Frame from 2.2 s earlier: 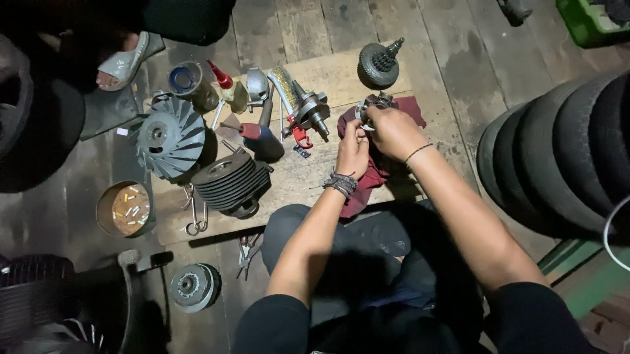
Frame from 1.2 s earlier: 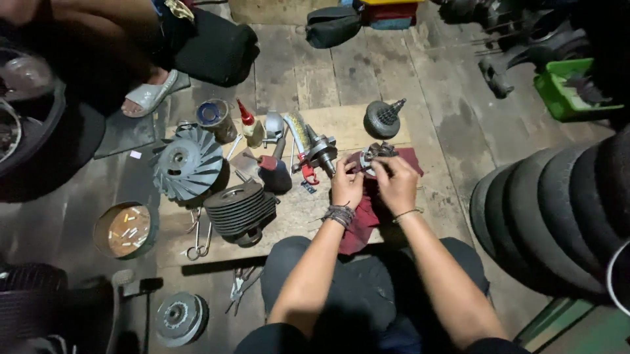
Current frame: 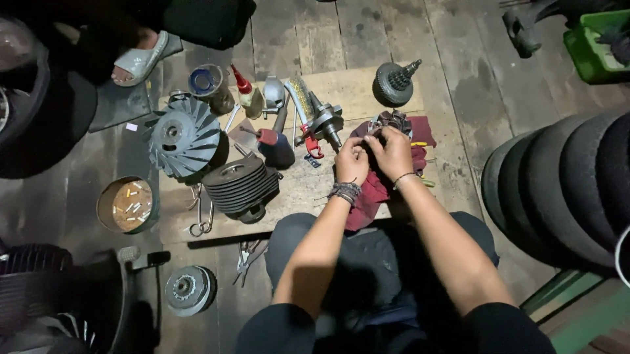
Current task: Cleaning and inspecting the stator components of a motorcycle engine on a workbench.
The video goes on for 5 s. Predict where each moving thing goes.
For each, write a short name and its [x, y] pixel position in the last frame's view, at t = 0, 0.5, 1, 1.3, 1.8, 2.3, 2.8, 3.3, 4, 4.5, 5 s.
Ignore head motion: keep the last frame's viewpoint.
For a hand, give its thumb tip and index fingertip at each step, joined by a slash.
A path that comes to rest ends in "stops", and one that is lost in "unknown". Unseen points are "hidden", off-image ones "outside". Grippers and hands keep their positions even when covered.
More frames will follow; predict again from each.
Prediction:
left hand: [363, 153]/[364, 142] [373, 144]/[376, 132] [370, 141]/[370, 134] [377, 145]/[381, 138] [384, 144]/[389, 137] [360, 127]/[360, 120] [352, 124]/[353, 118] [358, 129]/[358, 122] [367, 135]/[369, 128] [371, 140]/[374, 133] [363, 133]/[360, 131]
right hand: [370, 140]/[375, 140] [373, 143]/[379, 148] [374, 146]/[373, 144] [387, 143]/[386, 136] [404, 136]/[402, 132] [373, 150]/[371, 143] [369, 146]/[367, 140] [370, 147]/[367, 141] [380, 139]/[381, 125] [385, 133]/[384, 128] [406, 157]/[404, 149]

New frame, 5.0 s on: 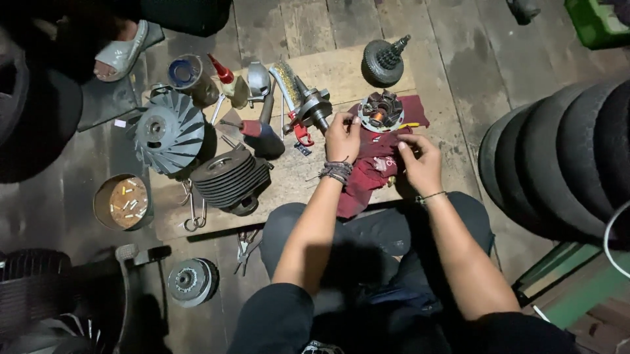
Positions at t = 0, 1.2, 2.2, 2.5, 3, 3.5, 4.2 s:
round stator plate with copper coils and wires: [381, 111] [389, 105] [369, 149] stops
left hand: [356, 118]/[352, 116] [338, 108]/[354, 104] [359, 133]/[362, 124] [362, 138]/[362, 130] [365, 139]/[365, 135] [366, 136]/[362, 127] [348, 126]/[356, 120]
right hand: [402, 142]/[400, 133] [400, 94]/[391, 100] [383, 133]/[361, 141] stops

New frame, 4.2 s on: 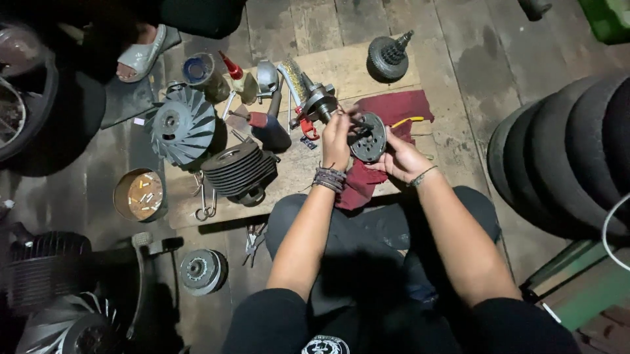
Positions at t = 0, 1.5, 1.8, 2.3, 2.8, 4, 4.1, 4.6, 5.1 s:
round stator plate with copper coils and wires: [367, 137] [366, 153] [362, 156] [342, 155] [340, 154] [340, 130] [331, 126] [318, 122] [319, 125]
crumpled maroon rag: [359, 182] [359, 182] [359, 182] [359, 182] [359, 182] [359, 182] [359, 182] [353, 170] [374, 142]
left hand: [349, 114]/[358, 109] [372, 178]/[367, 123] [373, 182]/[359, 127] [383, 139]/[387, 129] [381, 142]/[380, 138] [312, 111]/[330, 103] [298, 111]/[319, 101] [283, 109]/[316, 96] [284, 111]/[317, 96]
right hand: [384, 124]/[365, 131] [398, 129]/[397, 130] [388, 132]/[387, 143] [385, 131]/[384, 128] [396, 130]/[394, 129] [395, 144]/[398, 135] [384, 155]/[385, 145] [370, 163]/[372, 158] [407, 131]/[409, 128]

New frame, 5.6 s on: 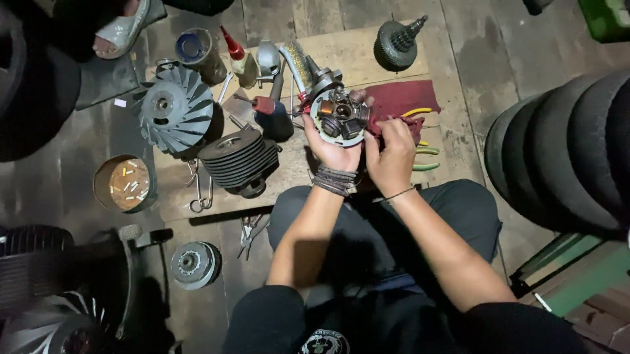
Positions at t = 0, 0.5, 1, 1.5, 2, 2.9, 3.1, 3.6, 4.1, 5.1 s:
round stator plate with copper coils and wires: [341, 117] [336, 113] [351, 112] [348, 114] [340, 112] [340, 115] [343, 115] [350, 116] [350, 116] [356, 117]
crumpled maroon rag: [394, 133] [390, 142] [395, 145] [394, 137] [385, 152] [394, 146] stops
left hand: [306, 112]/[332, 90] [301, 109]/[325, 88] [320, 103]/[341, 86] [310, 104]/[341, 85] [298, 105]/[329, 82] [297, 100]/[342, 79] [299, 101]/[336, 81] [306, 98]/[341, 89] [301, 97]/[338, 89] [312, 101]/[345, 90]
right hand: [367, 135]/[375, 128] [402, 138]/[398, 134] [371, 156]/[369, 146] [391, 131]/[389, 122] [402, 154]/[395, 151] [377, 134]/[381, 114] [365, 136]/[372, 115] [371, 130]/[379, 115] [369, 135]/[382, 117] [375, 134]/[382, 126]

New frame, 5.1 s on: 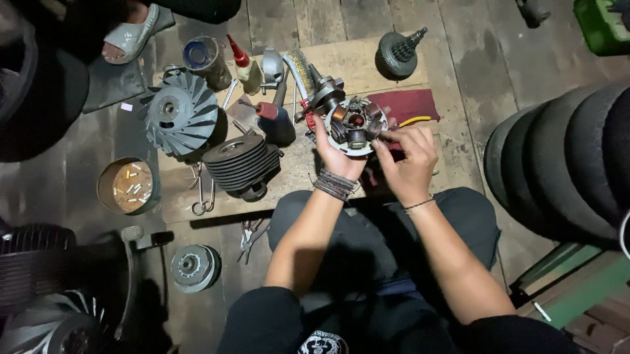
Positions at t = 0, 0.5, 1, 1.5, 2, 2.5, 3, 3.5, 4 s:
round stator plate with copper coils and wires: [356, 125] [341, 121] [348, 121] [366, 131] [370, 138] [352, 127] [344, 127] [346, 125] [355, 130]
crumpled maroon rag: [384, 149] [384, 149] [384, 149] [384, 149] [384, 149] [384, 149] [376, 145] [401, 113] [397, 121]
left hand: [314, 109]/[346, 98] [299, 111]/[347, 94] [310, 113]/[342, 93] [332, 115]/[354, 105] [344, 111]/[374, 115] [317, 108]/[338, 105] [313, 97]/[342, 107] [314, 105]/[331, 108] [331, 112]/[344, 113]
right hand: [375, 141]/[382, 134] [403, 152]/[405, 147] [409, 161]/[409, 157] [381, 163]/[389, 142] [390, 142]/[389, 132] [395, 160]/[399, 144] [389, 162]/[402, 145] [436, 125]/[437, 117] [394, 142]/[396, 139]

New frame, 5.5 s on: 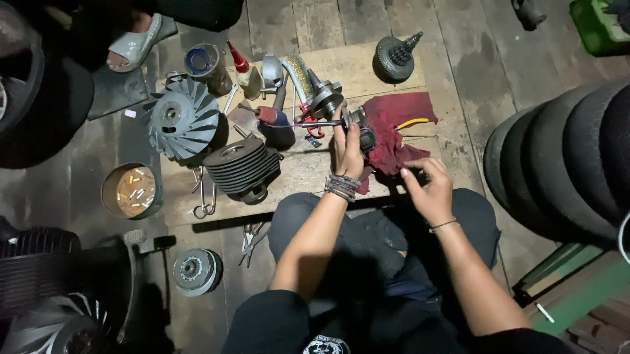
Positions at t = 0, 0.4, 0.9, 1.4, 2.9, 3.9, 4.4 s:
round stator plate with copper coils and wires: [360, 131] [354, 126] [351, 116] [362, 128] [353, 134] [358, 132] [359, 129]
crumpled maroon rag: [391, 154] [389, 154] [401, 123] [393, 127] [377, 156] [387, 145] [392, 155]
left hand: [352, 120]/[342, 100] [350, 120]/[333, 97] [357, 120]/[334, 95] [383, 157]/[348, 100] [324, 111]/[339, 111] [324, 116]/[347, 108] [330, 111]/[357, 102]
right hand: [403, 170]/[405, 165] [414, 137]/[420, 137] [427, 115]/[430, 116] [395, 138]/[397, 129] [391, 152]/[390, 148] [387, 144]/[388, 136] [408, 149]/[408, 142]

